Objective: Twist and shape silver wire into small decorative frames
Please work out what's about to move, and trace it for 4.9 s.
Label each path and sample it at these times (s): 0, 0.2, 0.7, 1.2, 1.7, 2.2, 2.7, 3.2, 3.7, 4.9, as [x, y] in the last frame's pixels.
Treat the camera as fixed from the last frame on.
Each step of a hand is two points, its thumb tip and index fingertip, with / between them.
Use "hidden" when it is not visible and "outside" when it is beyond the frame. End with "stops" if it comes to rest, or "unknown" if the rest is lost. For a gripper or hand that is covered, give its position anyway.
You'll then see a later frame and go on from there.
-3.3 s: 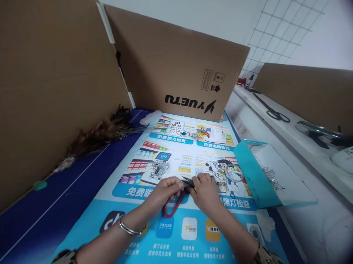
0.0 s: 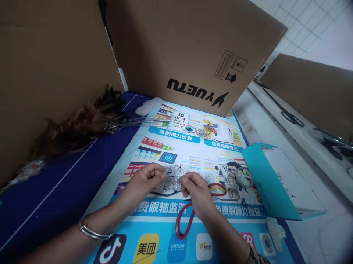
tangled bunch of silver wire pieces: [173, 178] [175, 178] [188, 160] [191, 162] [197, 165] [198, 164] [196, 164] [196, 163] [197, 163] [194, 159]
left hand: [166, 174]/[165, 171] [170, 173]/[169, 169] [181, 156]/[181, 151] [188, 158]/[186, 153] [194, 169]/[193, 168] [194, 167]/[195, 167] [196, 169]/[194, 173] [197, 170]/[196, 176] [199, 173]/[195, 178] [193, 171]/[192, 175]
right hand: [185, 178]/[183, 180] [189, 181]/[187, 183] [225, 171]/[220, 173] [231, 171]/[226, 171] [225, 173]/[219, 173] [220, 170]/[216, 171] [216, 175]/[212, 175] [219, 177]/[215, 177] [223, 183]/[218, 182] [218, 173]/[217, 174]

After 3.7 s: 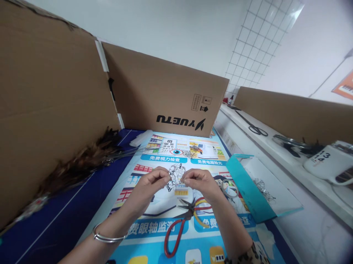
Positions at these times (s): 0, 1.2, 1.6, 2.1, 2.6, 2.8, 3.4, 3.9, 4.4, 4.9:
right hand: [186, 180]/[185, 182] [187, 177]/[187, 178] [186, 180]/[185, 178] [187, 178]/[185, 177] [187, 176]/[184, 174] [187, 176]/[184, 176] [186, 175]/[186, 177] [185, 175]/[186, 178] [185, 176]/[184, 180] [182, 179]/[182, 180]

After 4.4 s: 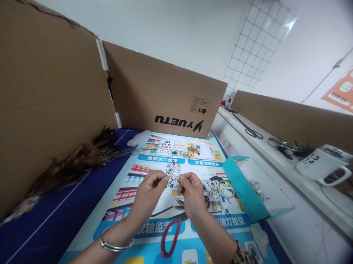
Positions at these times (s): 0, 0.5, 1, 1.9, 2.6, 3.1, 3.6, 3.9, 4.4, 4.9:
tangled bunch of silver wire pieces: [173, 174] [173, 174] [173, 174] [173, 175] [175, 185] [176, 194] [172, 200] [174, 202] [174, 201] [176, 200]
left hand: [168, 177]/[167, 183] [168, 177]/[167, 182] [168, 178]/[167, 183] [169, 179]/[168, 183] [169, 182]/[170, 188] [169, 186]/[174, 175] [170, 191]/[178, 187] [170, 194]/[175, 193] [171, 193]/[173, 195] [172, 194]/[172, 198]
right hand: [183, 176]/[183, 180] [180, 178]/[180, 180] [179, 179]/[179, 181] [180, 178]/[180, 186] [183, 180]/[183, 186] [180, 187]/[182, 192] [177, 191]/[178, 195] [178, 190]/[179, 194] [179, 189]/[181, 193] [181, 191]/[184, 193]

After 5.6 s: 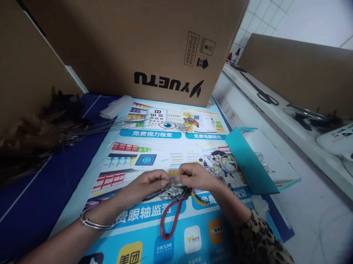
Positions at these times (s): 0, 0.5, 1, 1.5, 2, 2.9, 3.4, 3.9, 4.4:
tangled bunch of silver wire pieces: [174, 191] [174, 193] [173, 193] [173, 195] [173, 196] [172, 198] [173, 198] [173, 199] [173, 196]
left hand: [168, 181]/[168, 186] [169, 185]/[169, 187] [169, 184]/[168, 187] [169, 186]/[172, 187] [169, 187]/[172, 188] [169, 187]/[174, 187] [170, 187]/[172, 190] [169, 188]/[172, 191] [166, 190]/[171, 186]

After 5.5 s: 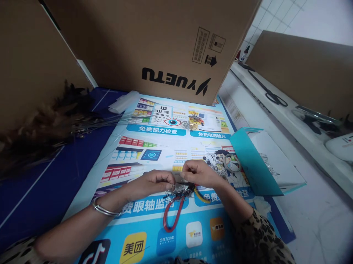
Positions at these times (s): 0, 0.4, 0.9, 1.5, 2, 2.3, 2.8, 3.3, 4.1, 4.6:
tangled bunch of silver wire pieces: [178, 192] [179, 193] [179, 192] [179, 193] [178, 195] [178, 194] [178, 195] [178, 196] [177, 199] [175, 199]
right hand: [183, 176]/[187, 179] [181, 182]/[185, 183] [183, 180]/[186, 181] [184, 184]/[186, 184] [184, 184]/[186, 184] [183, 181]/[186, 182] [184, 187]/[186, 186] [185, 187]/[186, 187] [185, 193]/[187, 192] [183, 189]/[185, 188]

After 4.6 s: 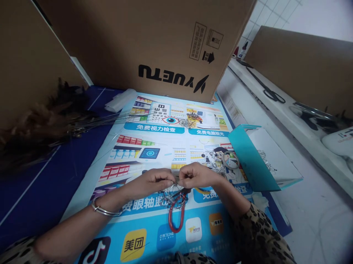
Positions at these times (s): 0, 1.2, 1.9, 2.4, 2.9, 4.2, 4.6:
left hand: [173, 182]/[176, 185] [172, 186]/[173, 186] [173, 184]/[173, 186] [173, 185]/[175, 186] [173, 183]/[174, 185] [172, 190]/[174, 189] [173, 190]/[177, 189]

